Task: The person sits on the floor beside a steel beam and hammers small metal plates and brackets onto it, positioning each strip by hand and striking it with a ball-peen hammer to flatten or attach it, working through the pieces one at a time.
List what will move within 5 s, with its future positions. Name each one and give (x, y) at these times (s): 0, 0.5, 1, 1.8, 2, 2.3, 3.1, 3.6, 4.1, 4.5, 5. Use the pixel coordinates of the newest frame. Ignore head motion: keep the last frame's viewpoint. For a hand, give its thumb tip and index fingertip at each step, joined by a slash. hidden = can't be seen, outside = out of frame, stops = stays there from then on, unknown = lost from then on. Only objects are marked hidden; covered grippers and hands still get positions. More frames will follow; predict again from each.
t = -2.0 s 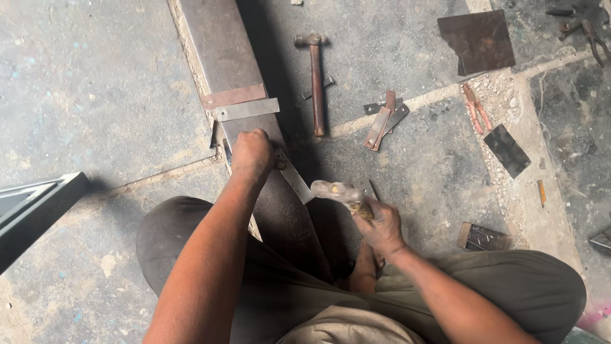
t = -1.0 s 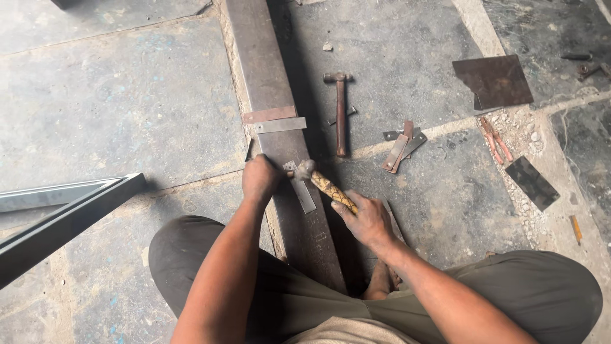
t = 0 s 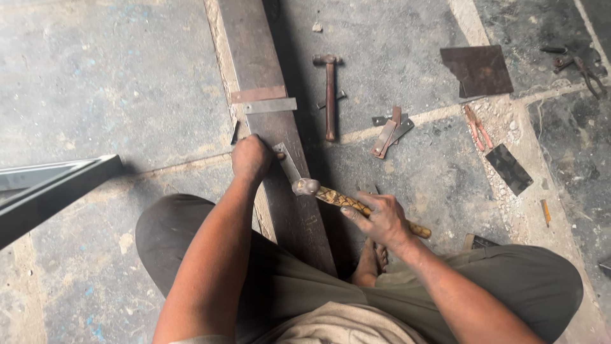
ball-peen hammer with yellow patterned handle: (353, 205) (355, 207) (339, 180) (330, 170) (329, 171) (327, 176) (343, 229) (351, 233) stops
grey metal strip with hole: (288, 166) (288, 170) (288, 172) (293, 173) (298, 171) (297, 172) (277, 147) (274, 119) stops
grey metal strip with hole and rusty tint: (384, 138) (384, 138) (384, 138) (384, 138) (384, 138) (384, 138) (384, 138) (384, 138) (379, 128) (315, 143) (281, 182)
left hand: (282, 155)/(256, 148) (281, 156)/(254, 147) (270, 149)/(262, 138) (287, 182)/(276, 183) (293, 182)/(277, 182) (291, 184)/(272, 181) (277, 155)/(251, 149) (280, 131)/(264, 146) (277, 131)/(271, 148) (247, 114)/(252, 130) (280, 179)/(268, 176)
right hand: (343, 212)/(352, 207) (336, 211)/(347, 200) (337, 185)/(351, 201) (329, 174)/(339, 194) (328, 174)/(338, 194) (324, 177)/(335, 195) (328, 206)/(342, 209) (376, 158)/(379, 159) (367, 141)/(373, 145) (326, 138)/(332, 133) (316, 148)/(315, 138)

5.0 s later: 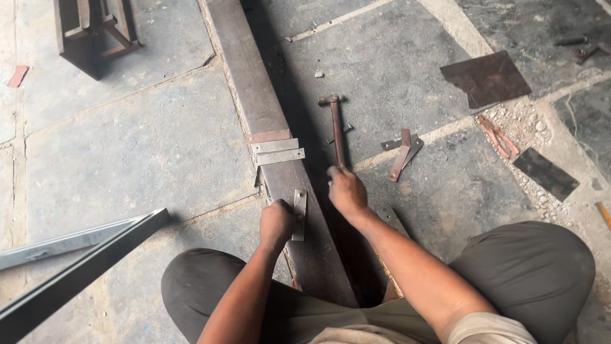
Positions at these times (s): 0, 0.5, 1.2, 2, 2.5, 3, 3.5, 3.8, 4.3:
ball-peen hammer with yellow patterned handle: (386, 269) (380, 231) (364, 215) (369, 192) (354, 212) (346, 202) (342, 203) (341, 209) (352, 209)
grey metal strip with hole and rusty tint: (299, 215) (307, 210) (315, 219) (316, 216) (313, 218) (305, 203) (301, 204) (304, 217) (304, 211)
left hand: (300, 213)/(289, 211) (300, 203)/(267, 199) (317, 214)/(292, 213) (321, 215)/(296, 220) (316, 212)/(290, 212) (314, 216)/(293, 210) (311, 207)/(292, 214) (304, 211)/(265, 213) (306, 211)/(265, 213)
right hand: (329, 178)/(327, 170) (354, 221)/(362, 218) (351, 220)/(358, 209) (361, 209)/(365, 200) (357, 225)/(361, 209) (354, 216)/(355, 205) (347, 215)/(351, 207) (345, 218)/(346, 200) (357, 216)/(357, 203)

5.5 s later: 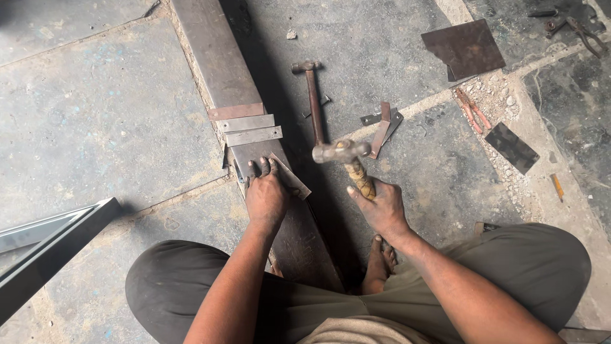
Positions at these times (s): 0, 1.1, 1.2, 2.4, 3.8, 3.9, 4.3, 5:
ball-peen hammer with yellow patterned handle: (361, 179) (346, 191) (344, 192) (323, 178) (337, 215) (342, 216) (343, 205) (347, 215)
grey metal strip with hole and rusty tint: (290, 177) (282, 183) (281, 184) (268, 174) (279, 174) (281, 177) (283, 180) (272, 167)
left hand: (293, 187)/(271, 156) (273, 186)/(272, 160) (272, 195)/(262, 158) (274, 191)/(268, 193) (279, 172)/(265, 181) (279, 171)/(256, 178) (280, 173)/(253, 178) (270, 160)/(248, 143)
right hand: (349, 191)/(360, 200) (343, 199)/(352, 195) (334, 197)/(348, 196) (311, 182)/(320, 167) (332, 217)/(335, 199) (333, 217)/(336, 199) (336, 208)/(341, 193) (335, 193)/(336, 209)

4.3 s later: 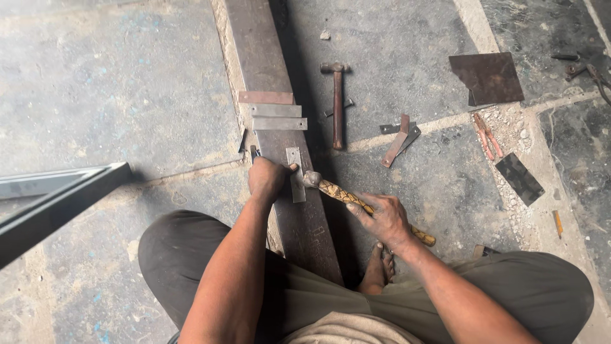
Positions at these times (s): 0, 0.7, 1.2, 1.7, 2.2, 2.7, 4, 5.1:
ball-peen hammer with yellow patterned handle: (361, 205) (359, 217) (363, 208) (363, 208) (363, 208) (342, 207) (333, 186) (330, 180)
grey metal strip with hole and rusty tint: (296, 175) (289, 161) (285, 148) (286, 142) (276, 127) (282, 131) stops
rusty metal strip with hole: (394, 150) (394, 150) (396, 148) (371, 126) (331, 156) (287, 189) stops
left hand: (295, 167)/(267, 168) (288, 153)/(270, 133) (295, 143)/(264, 132) (281, 140)/(262, 124) (299, 148)/(296, 134) (291, 177)/(276, 179) (298, 191)/(271, 195) (299, 191)/(271, 200)
right hand: (347, 210)/(353, 196) (345, 196)/(344, 212) (379, 160)/(392, 167) (363, 136)/(362, 138) (349, 113)/(334, 140) (331, 195)/(341, 205) (335, 194)/(341, 168) (336, 190)/(343, 173)

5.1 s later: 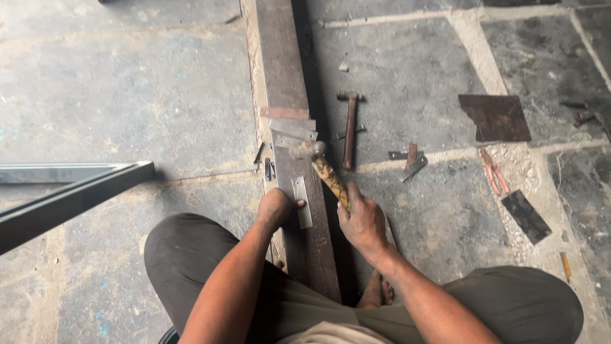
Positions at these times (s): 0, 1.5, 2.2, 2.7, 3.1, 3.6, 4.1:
ball-peen hammer with yellow patterned handle: (339, 193) (347, 199) (352, 210) (354, 209) (359, 201) (371, 237) (386, 223)
rusty metal strip with hole: (302, 203) (300, 197) (300, 204) (301, 201) (305, 200) (307, 202) (322, 204)
left hand: (308, 205)/(282, 211) (303, 197)/(287, 199) (301, 203)/(279, 202) (303, 201)/(280, 203) (300, 190)/(306, 176) (294, 180)/(302, 164) (307, 186)/(298, 181)
right hand: (344, 206)/(352, 191) (344, 211)/(348, 202) (352, 212)/(349, 195) (356, 208)/(356, 199) (356, 214)/(361, 203) (365, 244)/(365, 229) (378, 233)/(384, 231)

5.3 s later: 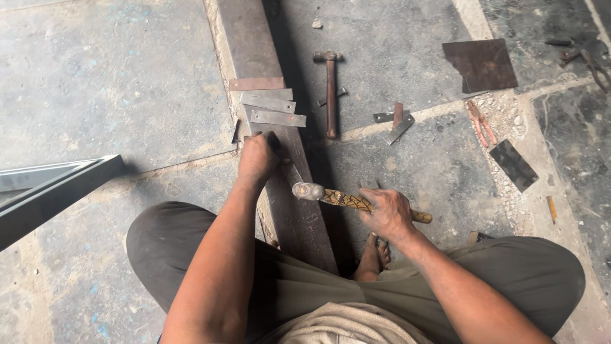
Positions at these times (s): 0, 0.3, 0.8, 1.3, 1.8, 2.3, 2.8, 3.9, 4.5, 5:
ball-peen hammer with yellow patterned handle: (356, 203) (360, 205) (369, 203) (348, 185) (352, 195) (369, 200) (374, 210) hidden (355, 165) (349, 158)
rusty metal strip with hole: (290, 172) (294, 175) (293, 177) (291, 174) (278, 153) (274, 127) (277, 126) (274, 117) stops
dull grey metal strip with hole: (399, 129) (399, 129) (399, 129) (399, 129) (399, 129) (399, 129) (400, 130) (287, 169) (293, 165) (293, 170)
left hand: (281, 150)/(276, 145) (282, 152)/(276, 143) (284, 159)/(277, 146) (295, 180)/(246, 140) (291, 168)/(247, 139) (291, 132)/(240, 130) (288, 134)/(246, 131) (267, 149)/(240, 145) (297, 167)/(263, 168) (295, 175)/(270, 178)
right hand: (359, 210)/(358, 190) (359, 213)/(355, 194) (367, 210)/(362, 194) (346, 191)/(350, 183) (339, 194)/(349, 184) (356, 181)/(369, 182) (372, 140)/(384, 129) (333, 166)/(338, 164) (344, 166)/(344, 166) (337, 169)/(344, 157)

